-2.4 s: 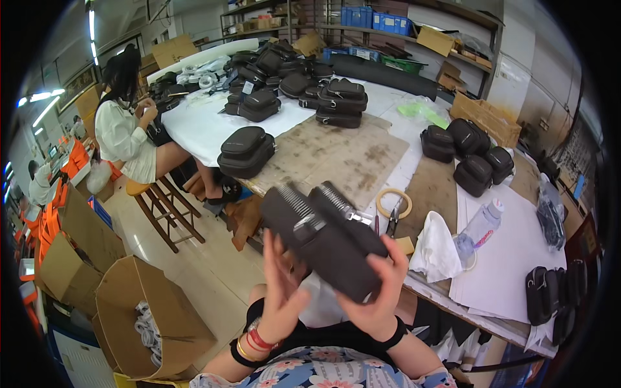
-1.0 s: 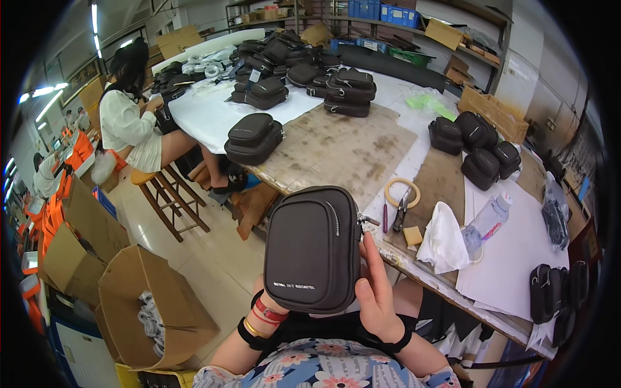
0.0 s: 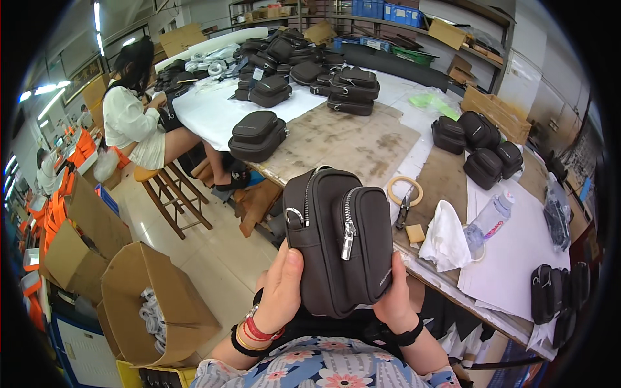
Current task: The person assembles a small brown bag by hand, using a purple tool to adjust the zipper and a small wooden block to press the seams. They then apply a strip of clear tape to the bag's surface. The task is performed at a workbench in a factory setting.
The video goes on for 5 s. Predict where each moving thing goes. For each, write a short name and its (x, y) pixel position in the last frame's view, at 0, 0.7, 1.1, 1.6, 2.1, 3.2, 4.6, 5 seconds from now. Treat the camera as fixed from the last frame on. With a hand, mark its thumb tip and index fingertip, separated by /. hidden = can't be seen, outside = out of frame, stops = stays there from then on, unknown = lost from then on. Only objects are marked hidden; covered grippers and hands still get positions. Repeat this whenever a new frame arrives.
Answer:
small dark brown zippered bag: (338, 242) (342, 248) (362, 255) (361, 258) (318, 243) (329, 225) (367, 226) (367, 225)
purple-handled awl: (390, 210) (390, 210) (390, 210) (390, 210) (390, 210) (420, 224) (440, 240) (428, 233)
left hand: (292, 250)/(302, 225) (320, 278)/(316, 243) (348, 299)/(330, 245) (348, 304)/(331, 249) (347, 321)/(255, 239) (340, 279)/(334, 249) (373, 280)/(379, 252) (373, 280)/(376, 252)
right hand: (397, 251)/(363, 241) (398, 260)/(363, 250) (383, 268)/(353, 250) (384, 265)/(354, 252) (370, 261)/(349, 235) (426, 235)/(428, 223) (407, 243)/(407, 237) (394, 239)/(395, 234)

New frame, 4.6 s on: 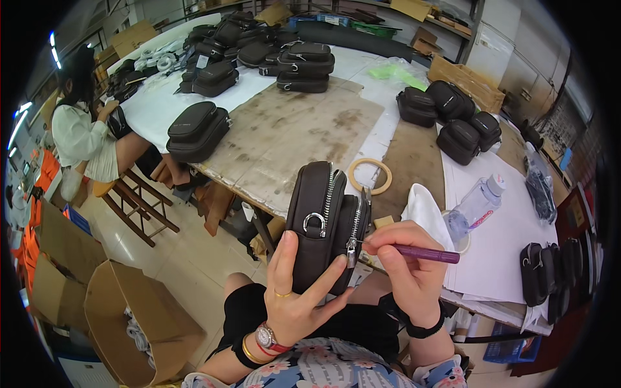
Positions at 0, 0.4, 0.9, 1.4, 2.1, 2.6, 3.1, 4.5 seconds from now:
purple-handled awl: (417, 252) (399, 243) (389, 247) (390, 243) (383, 248) (383, 247) (383, 246) (377, 234)
right hand: (375, 252)/(374, 244) (357, 248)/(358, 241) (349, 250)/(355, 242) (350, 248)/(356, 241) (347, 249)/(352, 244) (344, 251)/(349, 243) (344, 249)/(349, 243) (342, 244)/(348, 240)

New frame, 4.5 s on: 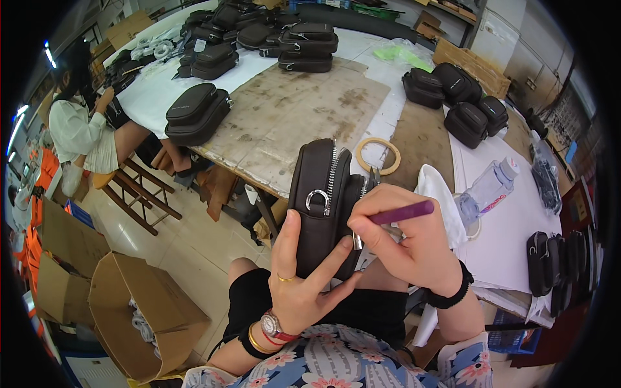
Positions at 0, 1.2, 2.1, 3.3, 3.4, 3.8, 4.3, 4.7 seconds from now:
small dark brown zippered bag: (326, 206) (315, 203) (316, 201) (315, 206) (316, 208) (314, 210) (316, 211) (310, 222)
purple-handled awl: (396, 214) (384, 209) (360, 220) (375, 206) (368, 203) (374, 198) (363, 201) (452, 233)
left hand: (347, 273)/(346, 241) (342, 268)/(334, 232) (338, 267)/(334, 235) (344, 271)/(336, 240) (345, 273)/(338, 244) (343, 274)/(334, 247) (345, 274)/(338, 248) (337, 285)/(330, 264)
right hand: (354, 226)/(360, 222) (343, 217)/(348, 213) (330, 223)/(340, 220) (338, 219)/(348, 217) (337, 220)/(349, 219) (338, 218)/(345, 218) (332, 222)/(344, 218) (413, 228)/(408, 218)

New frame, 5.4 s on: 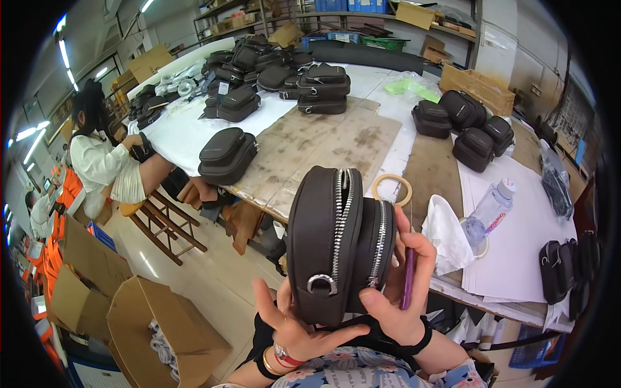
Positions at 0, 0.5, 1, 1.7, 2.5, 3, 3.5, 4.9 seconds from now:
small dark brown zippered bag: (340, 244) (347, 248) (371, 247) (360, 228) (372, 217) (368, 218) (366, 219) (366, 255)
purple-handled awl: (408, 275) (422, 264) (429, 268) (526, 255) (476, 209) (439, 200) (438, 201) (541, 278)
clear plastic water bottle: (489, 211) (489, 211) (489, 211) (489, 211) (456, 209) (446, 207) (443, 206) (488, 211)
left hand: (364, 321)/(297, 279) (355, 292)/(344, 251) (366, 291)/(353, 264) (365, 231)/(347, 228) (376, 210)/(353, 214) (374, 209)/(349, 212) (374, 209)/(350, 214) (361, 274)/(341, 236)
right hand: (354, 299)/(405, 235) (378, 280)/(415, 222) (392, 285)/(426, 225) (525, 231)/(533, 212) (448, 229)/(461, 185) (435, 214)/(422, 187) (435, 215)/(421, 185) (545, 274)/(539, 243)

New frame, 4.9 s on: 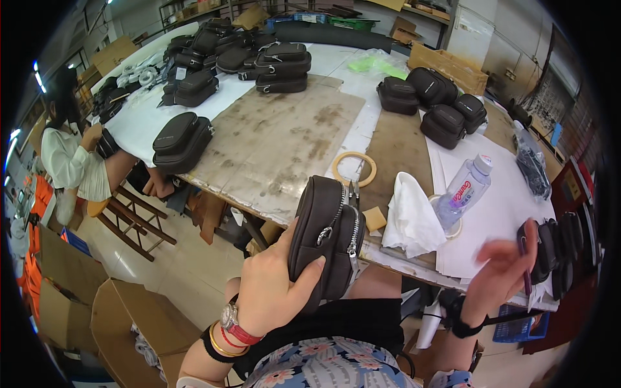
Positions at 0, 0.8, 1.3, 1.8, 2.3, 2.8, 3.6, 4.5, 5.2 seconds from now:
purple-handled awl: (526, 262) (400, 246) (400, 250) (387, 294) (400, 272) (400, 260) (391, 288) (397, 237) (398, 246)
right hand: (530, 258)/(522, 224) (365, 257)/(381, 243) (362, 259)/(379, 249) (350, 274)/(360, 276) (356, 271)/(370, 266) (360, 264)/(375, 259) (353, 278)/(367, 278) (359, 253)/(370, 245) (358, 258)/(371, 249)

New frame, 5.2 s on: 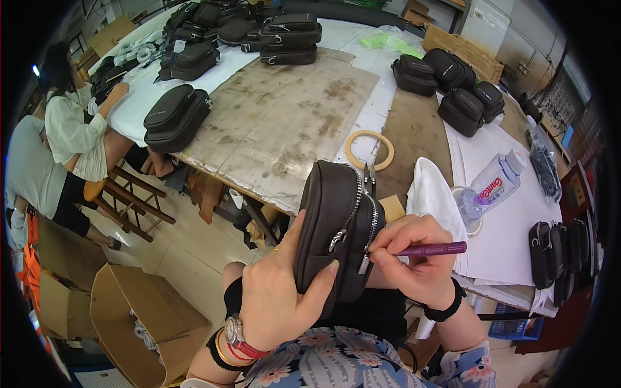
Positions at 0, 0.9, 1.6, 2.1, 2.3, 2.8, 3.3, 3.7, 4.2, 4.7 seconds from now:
small dark brown zippered bag: (337, 231) (338, 232) (336, 233) (338, 233) (332, 234) (242, 251) (227, 257) (251, 277) (265, 273) (268, 274)
purple-handled awl: (425, 250) (428, 259) (431, 266) (430, 257) (452, 221) (358, 218) (337, 191) stops
left hand: (332, 267)/(298, 216) (330, 269)/(296, 214) (329, 268)/(297, 214) (330, 269)/(297, 216) (329, 265)/(304, 217) (198, 266)/(223, 243) (179, 279)/(212, 243) (209, 291)/(256, 255) (219, 298)/(231, 247) (212, 285)/(207, 247)
right hand: (373, 258)/(390, 249) (375, 263)/(396, 256) (374, 267)/(394, 268) (375, 263)/(396, 261) (413, 220)/(426, 213) (349, 220)/(355, 200) (264, 309)/(275, 218) (273, 318)/(297, 237) (285, 322)/(324, 243) (286, 325)/(332, 260)

